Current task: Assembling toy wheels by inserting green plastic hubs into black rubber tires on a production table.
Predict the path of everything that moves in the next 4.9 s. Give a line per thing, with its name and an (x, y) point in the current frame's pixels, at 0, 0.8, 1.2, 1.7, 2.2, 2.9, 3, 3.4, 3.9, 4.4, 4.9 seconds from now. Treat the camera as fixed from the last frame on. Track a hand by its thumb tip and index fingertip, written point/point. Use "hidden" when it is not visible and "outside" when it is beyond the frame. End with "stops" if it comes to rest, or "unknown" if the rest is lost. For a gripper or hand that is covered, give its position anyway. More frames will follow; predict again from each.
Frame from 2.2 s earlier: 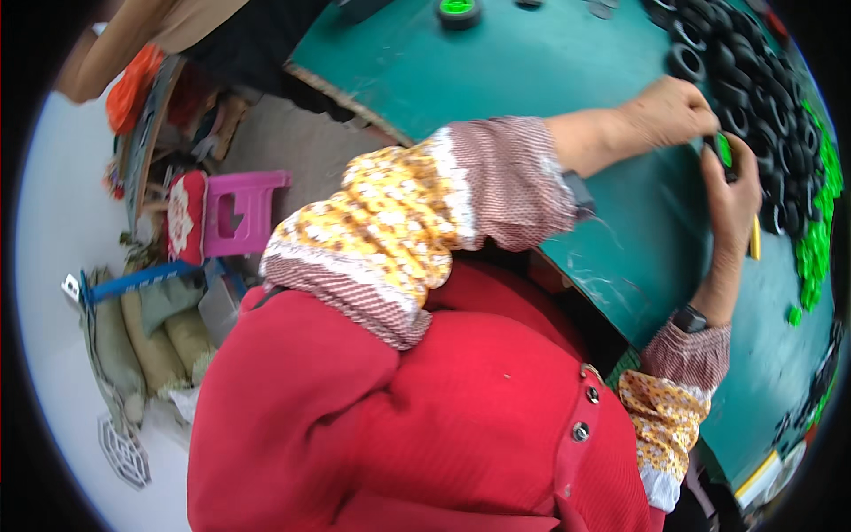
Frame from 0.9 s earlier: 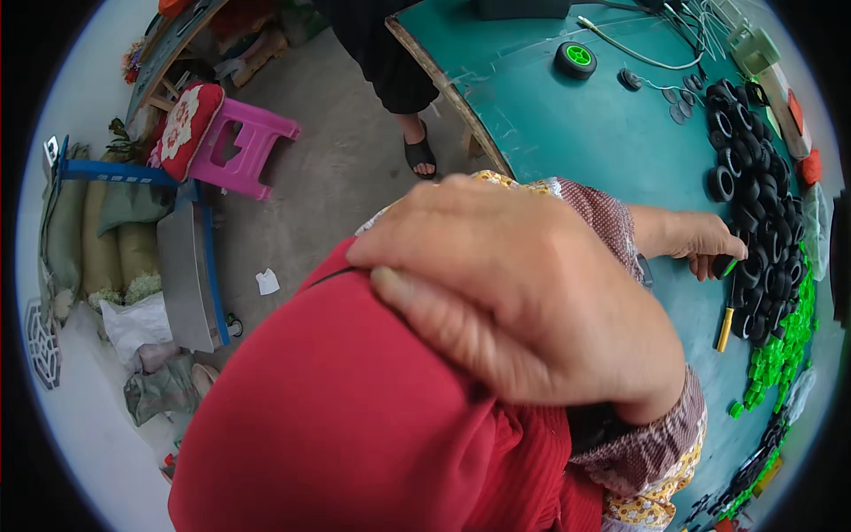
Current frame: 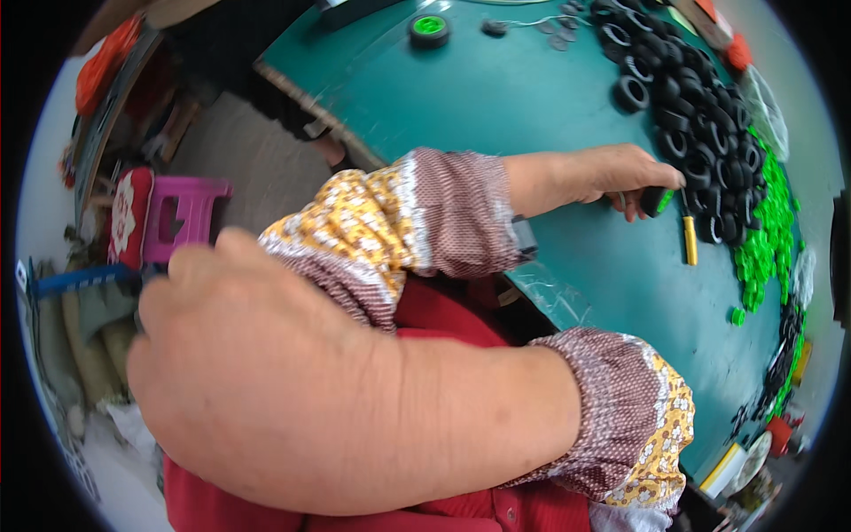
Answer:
black toy wheel with green hub: (657, 201) (655, 187) (687, 180) (673, 193) (671, 206) (657, 178) (659, 189) (654, 190) (663, 185) (657, 193) (670, 182)
left hand: (679, 185)/(656, 203) (670, 164)/(665, 186) (692, 152)/(687, 182) (689, 177)/(671, 203) (687, 185)/(669, 206) (657, 149)/(667, 171) (657, 163)/(664, 184) (664, 187)/(665, 183) (675, 179)/(668, 183) (665, 179)/(654, 196) (662, 215)/(673, 161)
right hand: (201, 394)/(206, 380) (700, 201)/(697, 184) (676, 186)/(696, 165) (393, 334)/(397, 316) (315, 294)/(325, 288) (640, 205)/(676, 166) (637, 204)/(670, 170) (637, 202)/(676, 177) (678, 189)/(670, 179) (680, 180)/(655, 192) (679, 204)/(679, 163)

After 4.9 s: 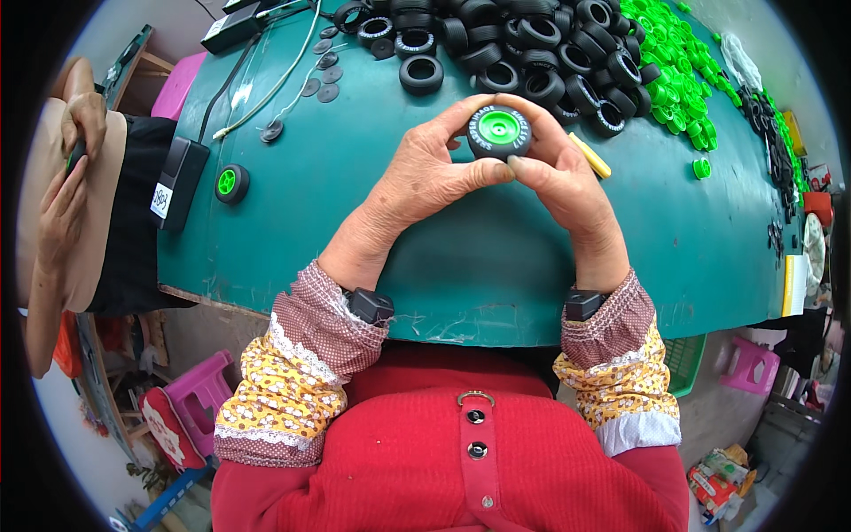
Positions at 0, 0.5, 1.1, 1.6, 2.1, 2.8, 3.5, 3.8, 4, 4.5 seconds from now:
black toy wheel with green hub: (499, 133) (490, 140) (478, 142) (491, 133) (499, 143) (498, 138) (498, 148) (482, 135) (488, 130) (487, 138)
left hand: (513, 175)/(494, 103) (491, 139)/(485, 110) (473, 111)/(481, 126) (489, 113)/(489, 119) (506, 132)/(496, 140) (500, 129)/(491, 109) (505, 145)/(499, 129) (477, 129)/(479, 121) (455, 105)/(477, 109) (457, 112)/(470, 113)
right hand: (515, 155)/(499, 100) (509, 140)/(494, 106) (496, 120)/(489, 119) (505, 116)/(491, 126) (517, 115)/(500, 124) (512, 114)/(497, 129) (506, 124)/(504, 141) (454, 158)/(481, 99) (464, 154)/(481, 106) (467, 160)/(479, 121)

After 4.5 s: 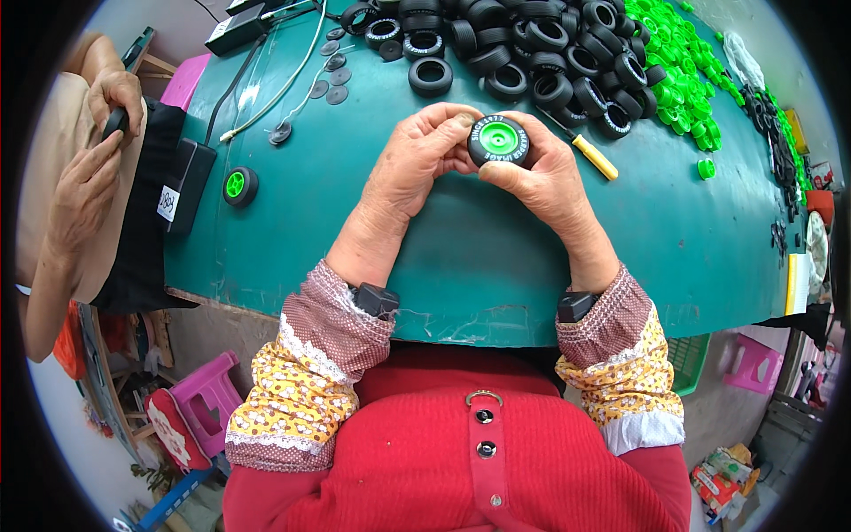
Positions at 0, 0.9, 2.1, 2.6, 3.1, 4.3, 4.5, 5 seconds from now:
left hand: (469, 117)/(481, 117) (472, 122)/(486, 154) (501, 127)/(495, 145) (496, 124)/(488, 120) (495, 128)/(492, 136) (453, 117)/(471, 128) (455, 108)/(479, 129) (476, 128)/(484, 114)
right hand: (480, 164)/(491, 125) (525, 119)/(496, 157) (511, 139)/(499, 123) (483, 170)/(498, 104) (487, 168)/(497, 110) (466, 172)/(494, 117) (472, 170)/(490, 120) (475, 165)/(494, 120)

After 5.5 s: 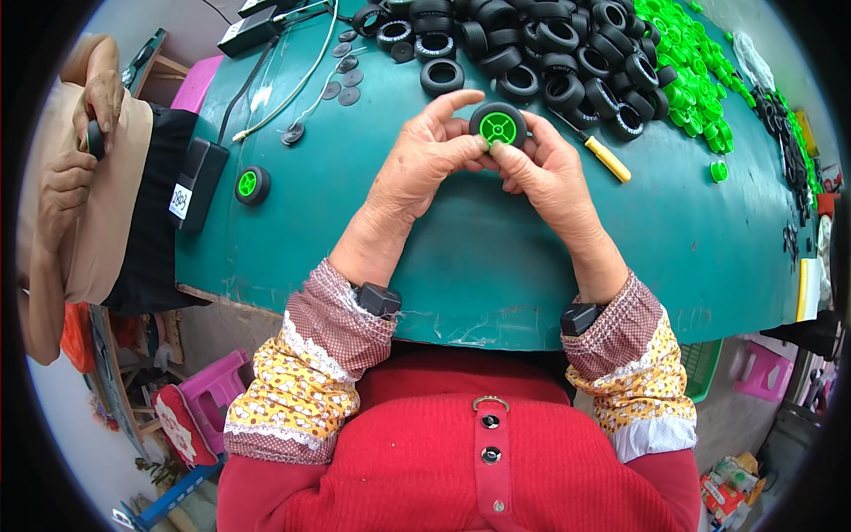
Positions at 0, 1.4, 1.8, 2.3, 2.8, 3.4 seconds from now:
black toy wheel with green hub: (499, 129) (503, 154) (506, 155) (495, 140) (488, 133) (507, 129)
left hand: (484, 131)/(480, 99) (524, 173)/(524, 176) (526, 176)/(520, 174) (513, 145)/(518, 147) (468, 111)/(501, 138) (514, 124)/(504, 121)
right hand: (495, 150)/(504, 115) (524, 119)/(492, 136) (503, 136)/(492, 134) (523, 116)/(492, 122) (518, 127)/(494, 138) (529, 114)/(515, 125)

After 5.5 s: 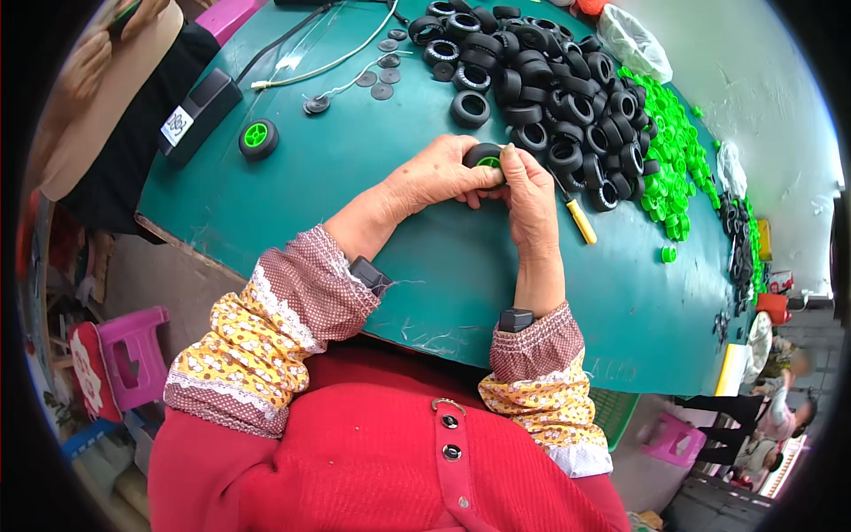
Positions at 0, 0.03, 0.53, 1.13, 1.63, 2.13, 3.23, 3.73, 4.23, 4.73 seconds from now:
black toy wheel with green hub: (485, 162) (486, 161) (486, 156) (489, 168) (469, 128) (471, 147) (467, 174) (465, 179) (474, 178) (487, 167)
left hand: (505, 174)/(492, 175) (507, 174)/(492, 175) (499, 155)/(494, 161) (494, 155)/(495, 163) (462, 110)/(474, 120) (468, 126)/(473, 132) (464, 124)/(485, 143) (468, 125)/(486, 147) (468, 121)/(486, 145) (485, 142)/(489, 150)
right hand: (507, 145)/(487, 152) (510, 144)/(488, 152) (513, 148)/(494, 146) (515, 150)/(495, 153) (594, 162)/(519, 138) (591, 195)/(519, 210) (446, 202)/(479, 147) (440, 205)/(471, 147) (452, 193)/(482, 147) (462, 177)/(505, 140)

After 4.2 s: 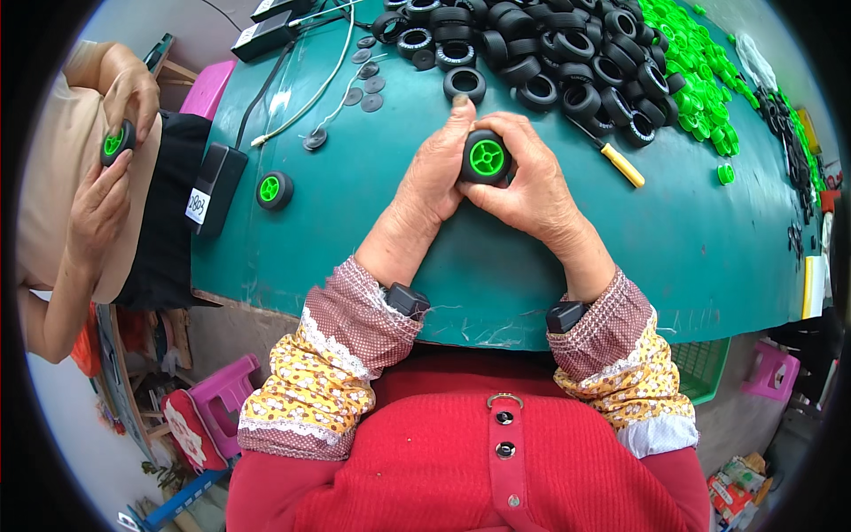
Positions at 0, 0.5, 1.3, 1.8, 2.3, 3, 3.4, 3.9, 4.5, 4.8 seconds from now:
black toy wheel with green hub: (485, 158) (495, 142) (498, 135) (500, 143) (478, 136) (498, 131) (501, 136) (499, 138) (524, 145) (524, 147)
left hand: (458, 102)/(487, 119) (482, 117)/(492, 123) (485, 117)/(497, 116) (493, 105)/(504, 118) (464, 103)/(478, 114) (497, 111)/(498, 113) (503, 114)/(503, 119) (508, 114)/(506, 120) (536, 133)/(533, 126) (532, 137)/(533, 121)
right hand: (467, 182)/(481, 124) (474, 161)/(503, 107) (510, 121)/(501, 121) (516, 115)/(498, 126) (464, 170)/(473, 111) (515, 127)/(499, 134) (517, 125)/(500, 130) (517, 121)/(499, 129) (541, 109)/(522, 139) (541, 107)/(519, 136)

